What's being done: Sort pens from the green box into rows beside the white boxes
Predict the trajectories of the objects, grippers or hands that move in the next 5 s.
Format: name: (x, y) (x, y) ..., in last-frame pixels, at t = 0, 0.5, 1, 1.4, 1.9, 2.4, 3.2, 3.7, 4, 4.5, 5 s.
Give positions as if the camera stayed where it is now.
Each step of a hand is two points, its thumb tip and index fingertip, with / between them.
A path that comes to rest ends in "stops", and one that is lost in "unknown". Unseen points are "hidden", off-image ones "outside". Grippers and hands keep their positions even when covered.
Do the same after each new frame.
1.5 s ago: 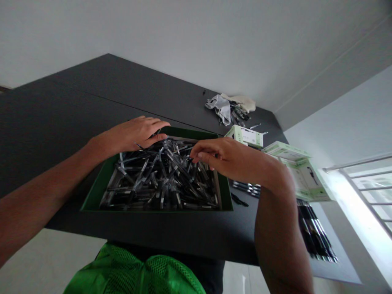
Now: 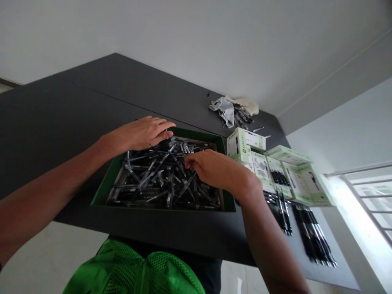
right hand: (196, 164)/(185, 168) (177, 180)/(165, 185) unknown

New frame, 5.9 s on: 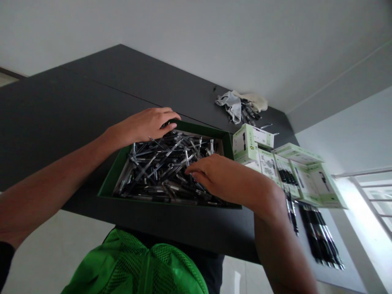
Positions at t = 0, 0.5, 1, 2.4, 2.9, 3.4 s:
left hand: (175, 124)/(180, 120) (165, 103)/(169, 112) (166, 104)/(170, 112) (170, 106)/(172, 113) stops
right hand: (194, 173)/(185, 178) (196, 184)/(190, 191) (194, 178)/(184, 182) (211, 169)/(208, 170) (274, 158)/(274, 163) unknown

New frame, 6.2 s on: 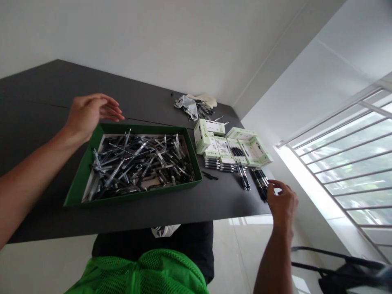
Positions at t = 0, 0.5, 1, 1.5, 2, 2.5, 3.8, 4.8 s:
black pen barrel: hidden hidden hidden hidden (242, 174) (241, 169) (157, 142) (164, 155)
right hand: (268, 184)/(265, 181) (262, 185)/(260, 187) (233, 171)/(227, 170) (241, 170)/(236, 166) (248, 172)/(245, 169) (238, 175)/(239, 176) (213, 148)/(213, 148) (177, 137)/(175, 140)

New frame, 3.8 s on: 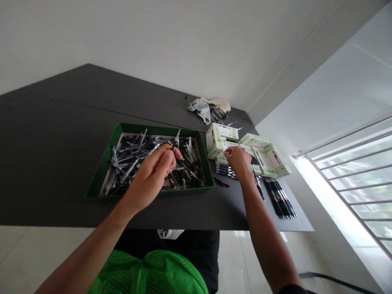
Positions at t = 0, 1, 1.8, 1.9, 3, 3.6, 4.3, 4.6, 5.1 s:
black pen barrel: (175, 145) (179, 157) (179, 156) (180, 157) (180, 158) (172, 165) stops
black pen grip section with silver tip: hidden hidden hidden hidden (257, 175) (226, 149) stops
left hand: (174, 150)/(181, 161) (181, 159)/(180, 175) (180, 159)/(178, 176) (180, 159)/(179, 175) (181, 161)/(180, 176) (183, 161)/(186, 164) stops
right hand: (226, 153)/(225, 153) (196, 141)/(191, 144) (243, 150)/(237, 149) (244, 159)/(239, 159) (247, 170)/(248, 167) (218, 152)/(220, 148) (219, 153)/(215, 150) stops

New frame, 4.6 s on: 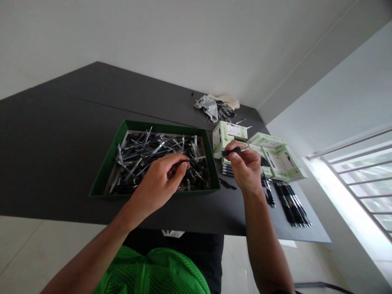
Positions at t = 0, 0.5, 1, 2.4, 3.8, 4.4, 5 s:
black pen barrel: (177, 166) (177, 166) (177, 166) (178, 166) (180, 164) (181, 164) (185, 165)
black pen grip section with silver tip: (232, 151) (232, 151) (233, 151) (233, 153) (221, 153) (220, 155) (205, 162)
right hand: (229, 153)/(223, 151) (229, 154)/(224, 150) (228, 154)/(224, 151) (229, 156)/(226, 151) (222, 152)/(215, 152) (220, 154)/(214, 155) (200, 166)/(194, 162)

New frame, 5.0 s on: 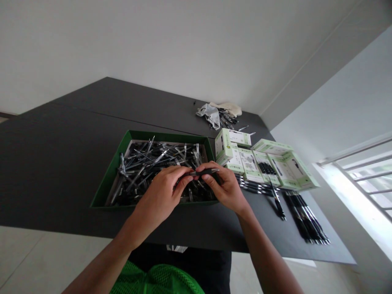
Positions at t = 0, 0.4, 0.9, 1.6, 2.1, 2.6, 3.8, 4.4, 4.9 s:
black pen barrel: (187, 175) (189, 178) (190, 179) (193, 181) (192, 180) (192, 180) (181, 179) (196, 185) (217, 216)
black pen grip section with silver tip: (207, 171) (206, 175) (207, 177) (207, 180) (205, 180) (205, 179) (165, 153) (178, 174) (193, 211)
left hand: (191, 175)/(196, 175) (191, 179)/(198, 177) (193, 181)/(199, 177) (194, 185)/(202, 178) (193, 183)/(199, 178) (192, 182)/(199, 177) (176, 161)/(178, 163) (192, 182)/(191, 182) (205, 214)/(215, 204)
right hand: (201, 176)/(195, 172) (197, 180)/(194, 174) (202, 180)/(205, 182) (205, 176)/(213, 192) (206, 178)/(211, 188) (203, 180)/(210, 187) (189, 207)/(186, 188) (193, 188)/(188, 176) (214, 218)/(207, 214)

